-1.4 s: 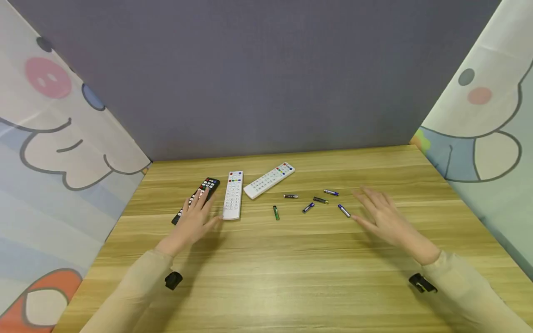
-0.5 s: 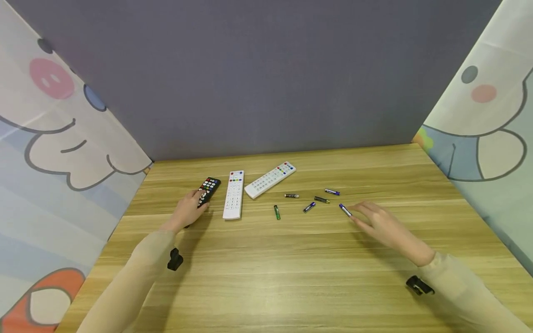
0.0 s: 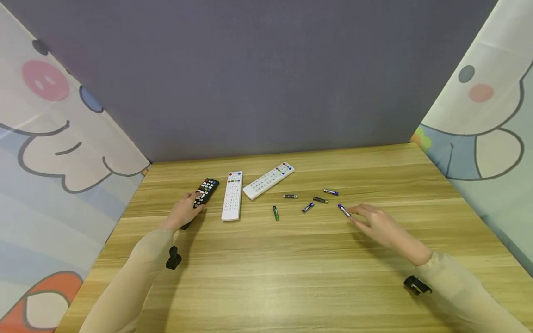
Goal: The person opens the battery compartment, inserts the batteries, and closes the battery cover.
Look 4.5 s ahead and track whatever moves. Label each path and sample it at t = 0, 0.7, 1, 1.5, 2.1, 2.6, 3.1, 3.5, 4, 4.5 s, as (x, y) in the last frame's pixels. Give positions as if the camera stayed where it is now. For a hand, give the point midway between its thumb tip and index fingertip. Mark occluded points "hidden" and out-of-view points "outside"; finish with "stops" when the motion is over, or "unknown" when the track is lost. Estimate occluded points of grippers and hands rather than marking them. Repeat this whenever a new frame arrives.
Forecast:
black remote control: (202, 197) (199, 201) (197, 199) (207, 196) (228, 193) (247, 198) (257, 197) (262, 198) (266, 201) (269, 200)
left hand: (196, 200) (194, 201) (195, 198) (204, 195) (223, 191) (241, 196) (247, 196) (253, 198) (259, 202) (261, 203)
right hand: (352, 218) (348, 218) (343, 219) (335, 221) (320, 224) (311, 225) (300, 227) (292, 223) (286, 225) (283, 228)

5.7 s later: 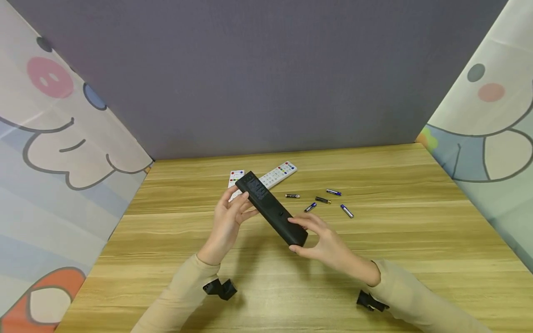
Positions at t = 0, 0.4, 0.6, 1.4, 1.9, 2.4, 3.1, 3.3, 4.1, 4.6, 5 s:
black remote control: (272, 209) (272, 211) (272, 212) (272, 212) (272, 215) (272, 215) (272, 213) (272, 213) (270, 215) (268, 217) (263, 220)
black battery cover: (294, 230) (294, 229) (294, 229) (295, 229) (294, 233) (294, 233) (295, 231) (295, 230) (294, 226) (298, 221) (310, 221)
left hand: (244, 191) (243, 192) (242, 193) (244, 197) (246, 196) (249, 196) (248, 195) (247, 194) (245, 196) (243, 199) (238, 200)
right hand: (290, 239) (290, 240) (290, 240) (284, 234) (283, 237) (282, 239) (284, 236) (285, 234) (290, 228) (297, 224) (309, 222)

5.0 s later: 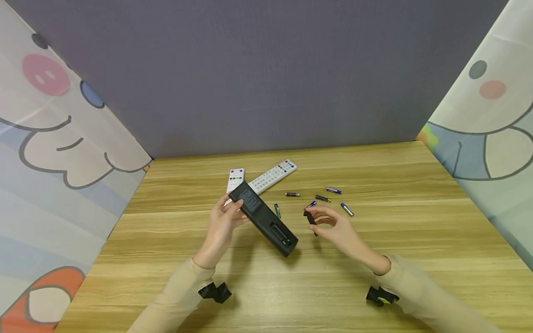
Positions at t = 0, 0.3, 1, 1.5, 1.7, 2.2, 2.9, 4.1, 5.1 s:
black remote control: (263, 219) (257, 219) (250, 221) (248, 222) (248, 221) (248, 222) stops
black battery cover: (311, 220) (323, 218) (341, 224) (344, 225) (344, 226) (344, 227) stops
left hand: (237, 199) (231, 201) (222, 203) stops
right hand: (310, 221) (323, 222) (339, 228) (341, 230) (342, 231) (342, 233) (343, 224) (350, 207) (346, 209)

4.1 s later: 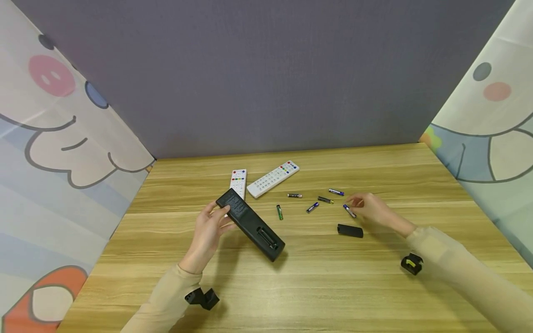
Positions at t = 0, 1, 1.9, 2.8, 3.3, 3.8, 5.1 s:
black remote control: (251, 224) (253, 226) (254, 225) (262, 223) (265, 222) (270, 220) (273, 217)
blue and silver battery: (350, 211) (349, 210) (342, 210) (320, 215) (305, 220) (295, 225) (292, 230)
left hand: (223, 206) (225, 207) (226, 207) (233, 204) (238, 203) (243, 201) (246, 198)
right hand: (353, 208) (348, 210) (343, 210) (319, 216) (303, 220) (292, 225) (286, 230)

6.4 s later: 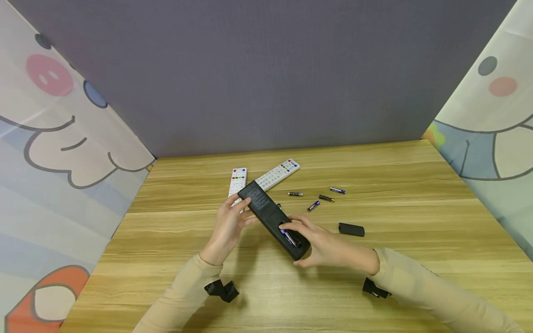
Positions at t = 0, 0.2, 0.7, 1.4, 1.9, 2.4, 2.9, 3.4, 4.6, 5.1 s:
black remote control: (274, 219) (274, 220) (274, 221) (272, 223) (271, 222) (269, 223) (266, 224) (263, 223) (261, 226) (261, 226)
blue and silver battery: (288, 237) (288, 238) (290, 241) (291, 245) (285, 241) (283, 240) (280, 240) (276, 238) stops
left hand: (246, 198) (247, 198) (247, 199) (245, 201) (244, 202) (242, 203) (239, 204) (234, 204) stops
right hand: (287, 250) (288, 252) (288, 253) (287, 257) (286, 256) (295, 243) (307, 221) (315, 210) stops

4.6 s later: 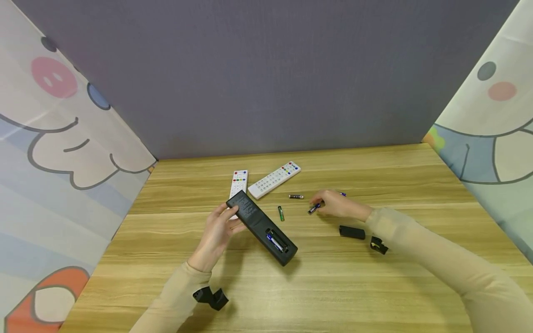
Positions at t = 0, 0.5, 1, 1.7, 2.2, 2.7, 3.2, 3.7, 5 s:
blue and silver battery: (316, 207) (316, 209) (317, 211) (313, 210) (310, 213) (306, 219) (300, 222) (297, 230) (288, 232)
right hand: (315, 210) (315, 214) (316, 216) (314, 216) (312, 218) (306, 225) (302, 228) (297, 237) (290, 243)

